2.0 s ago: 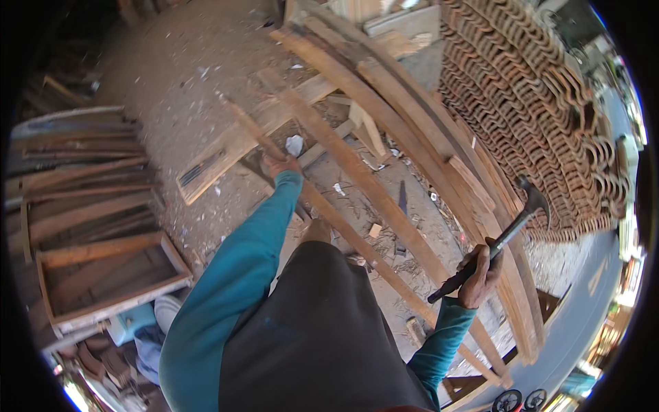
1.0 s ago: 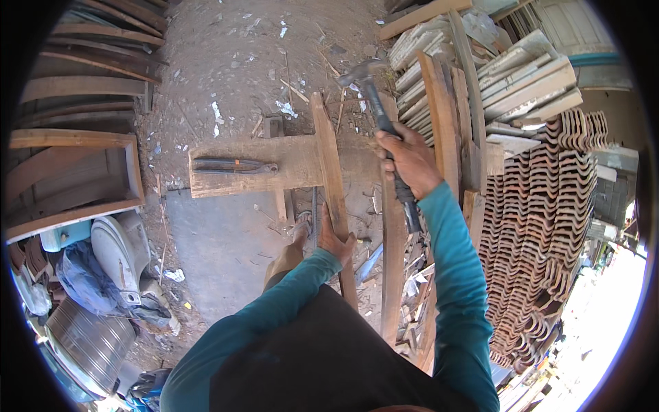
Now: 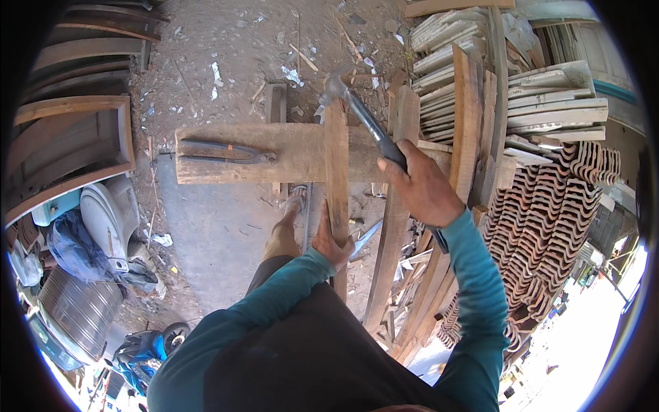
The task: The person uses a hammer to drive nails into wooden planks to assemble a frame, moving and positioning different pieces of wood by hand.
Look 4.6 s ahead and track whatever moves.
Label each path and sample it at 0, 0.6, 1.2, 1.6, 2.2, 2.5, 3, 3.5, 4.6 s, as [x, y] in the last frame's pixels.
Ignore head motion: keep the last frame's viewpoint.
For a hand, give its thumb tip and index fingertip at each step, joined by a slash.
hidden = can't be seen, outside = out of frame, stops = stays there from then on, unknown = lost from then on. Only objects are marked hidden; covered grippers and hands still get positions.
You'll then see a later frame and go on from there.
claw hammer: [381, 139] [428, 108] [517, 103] [461, 110] [523, 138] [397, 153] [418, 107] [410, 105] [427, 116]
right hand: [386, 158]/[398, 144] [417, 138]/[423, 142] [498, 114]/[482, 125] [448, 128]/[436, 133] [485, 127]/[473, 125] [391, 167]/[397, 173] [412, 125]/[421, 135] [408, 124]/[420, 124] [418, 132]/[425, 138]

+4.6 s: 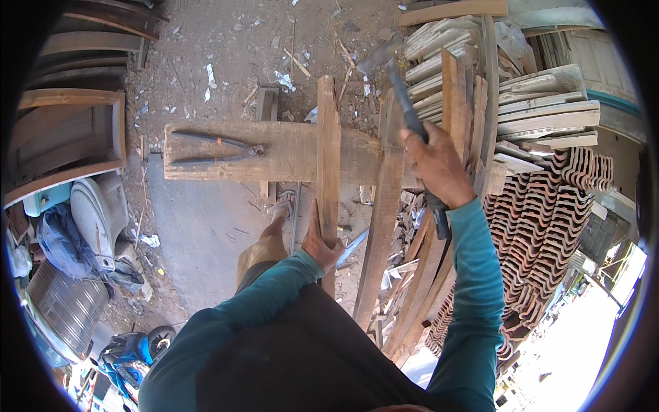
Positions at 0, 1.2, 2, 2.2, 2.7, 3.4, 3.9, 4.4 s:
claw hammer: [410, 116] [344, 358] [306, 372] [305, 374] [300, 377] [270, 405] [274, 407] outside
long narrow wooden plank: [328, 221] [312, 295] [320, 305] [322, 303] [326, 337] [333, 359] [334, 364] [326, 372]
left hand: [336, 241]/[311, 201] [312, 180]/[317, 178] [341, 206]/[332, 201] [324, 205]/[318, 202] [298, 327]/[306, 317] [333, 380]/[347, 382] [330, 381]/[345, 380] [319, 380]/[330, 380]
right hand: [401, 132]/[408, 139] [332, 362]/[331, 356] [301, 371]/[294, 368] [301, 372]/[293, 369] [295, 376]/[289, 372] [271, 405]/[266, 400] [275, 408]/[272, 404] outside/[275, 411]

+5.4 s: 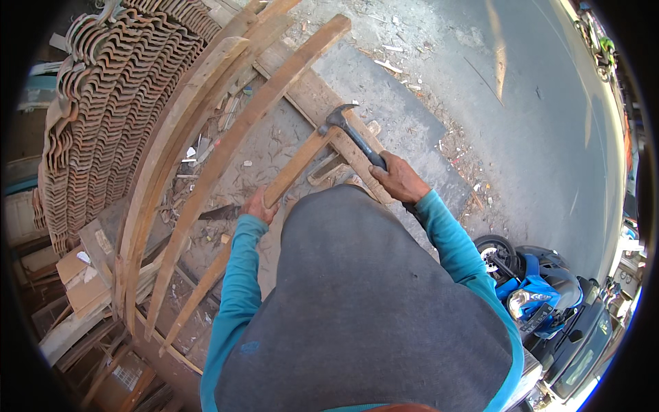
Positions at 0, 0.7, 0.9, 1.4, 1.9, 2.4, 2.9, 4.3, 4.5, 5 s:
claw hammer: [371, 154] [381, 165] [374, 160] [430, 118] [439, 113] [429, 113] [424, 118] [353, 173] [321, 171] [326, 184]
long narrow wooden plank: [270, 198] [263, 209] [265, 211] [265, 212] [264, 213] [265, 211] [267, 206] [274, 200] [259, 198] [242, 203]
left hand: [278, 205]/[265, 187] [268, 220]/[258, 200] [268, 221]/[258, 202] [268, 220]/[258, 203] [269, 221]/[259, 205] [268, 222]/[258, 204] [267, 220]/[259, 200] [269, 208]/[266, 197] [264, 207]/[260, 191] [254, 199]/[255, 183]
right hand: [374, 170]/[380, 163] [374, 181]/[382, 180] [363, 178]/[371, 176] [393, 137]/[400, 140] [399, 130]/[405, 133] [403, 126]/[407, 132] [398, 131]/[404, 134] [340, 193]/[354, 188] [313, 188]/[327, 185] [313, 194]/[325, 188]

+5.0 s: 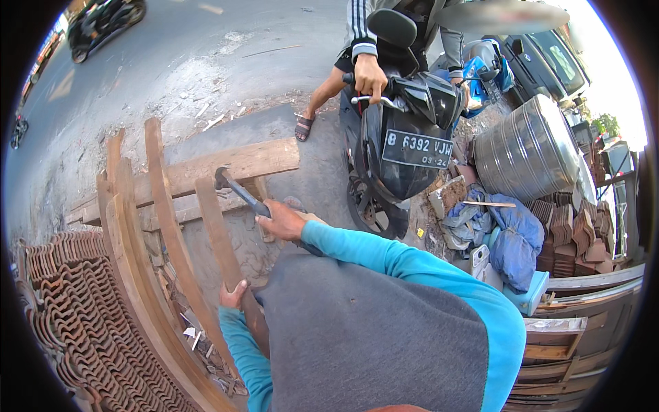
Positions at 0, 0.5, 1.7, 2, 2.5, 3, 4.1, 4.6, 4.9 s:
claw hammer: [256, 206] [263, 197] [263, 195] [266, 196] [269, 182] [271, 170] [251, 138] [184, 173] [181, 201]
long narrow wooden plank: [245, 299] [234, 286] [230, 282] [230, 281] [283, 353] [284, 356] [251, 283] stops
left hand: [243, 282]/[233, 275] [239, 278]/[213, 276] [243, 283]/[210, 271] [248, 286]/[210, 277] [247, 264]/[217, 257] [240, 257]/[220, 245] [260, 284]/[244, 283] stops
right hand: [257, 220]/[262, 210] [257, 206]/[261, 211] [260, 207]/[267, 213] [263, 209]/[271, 214] [260, 187]/[266, 193] [266, 184]/[273, 187] [249, 150]/[248, 145] [160, 139]/[164, 138] [146, 171]/[157, 174]

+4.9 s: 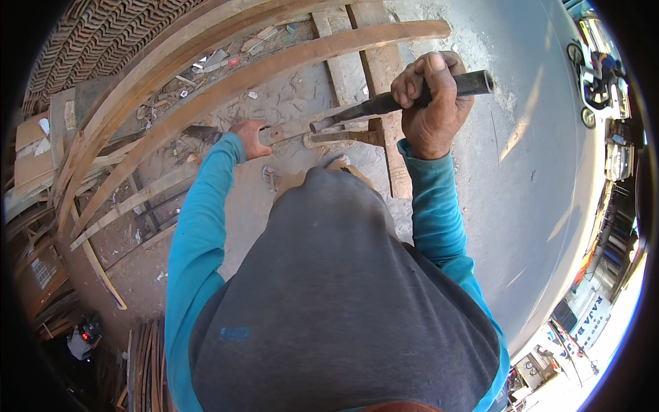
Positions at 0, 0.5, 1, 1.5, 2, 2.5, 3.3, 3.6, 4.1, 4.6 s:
claw hammer: [389, 102] [391, 104] [326, 113] [388, 103] [394, 93] [401, 111] [362, 107] [272, 119] [394, 109] [361, 99]
long narrow wooden plank: [268, 137] [223, 152] [221, 154] [218, 154] [214, 150] [213, 152] [215, 154] stops
left hand: [266, 148]/[267, 127] [224, 169]/[216, 135] [221, 166]/[212, 146] [221, 167]/[210, 149] [216, 163]/[203, 141] [215, 166]/[203, 144] [217, 166]/[207, 144] stops
right hand: [434, 59]/[426, 70] [430, 62]/[424, 73] [292, 85]/[312, 91] [433, 56]/[420, 68] [417, 30]/[404, 52] [428, 55]/[418, 78] [357, 55]/[364, 65] [264, 96]/[281, 98] [438, 51]/[425, 62] [322, 48]/[344, 68]

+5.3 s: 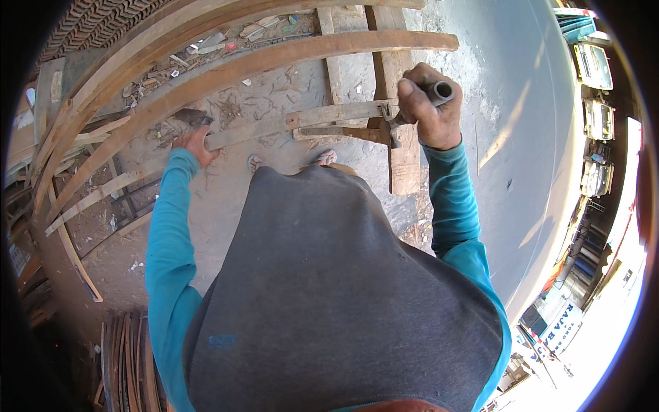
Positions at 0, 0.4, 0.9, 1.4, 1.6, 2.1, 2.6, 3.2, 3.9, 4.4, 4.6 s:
claw hammer: [409, 111] [348, 145] [309, 121] [410, 118] [433, 110] [406, 115] [421, 109] [414, 113] [384, 107] [338, 127] [335, 159]
right hand: [400, 86]/[405, 98] [291, 182]/[284, 169] [290, 129]/[305, 117] [467, 111]/[448, 118] [521, 96]/[495, 107] [469, 100]/[448, 108] [492, 84]/[474, 103] [486, 91]/[466, 108] [365, 72]/[373, 93] [282, 94]/[316, 115] [281, 122]/[310, 133]

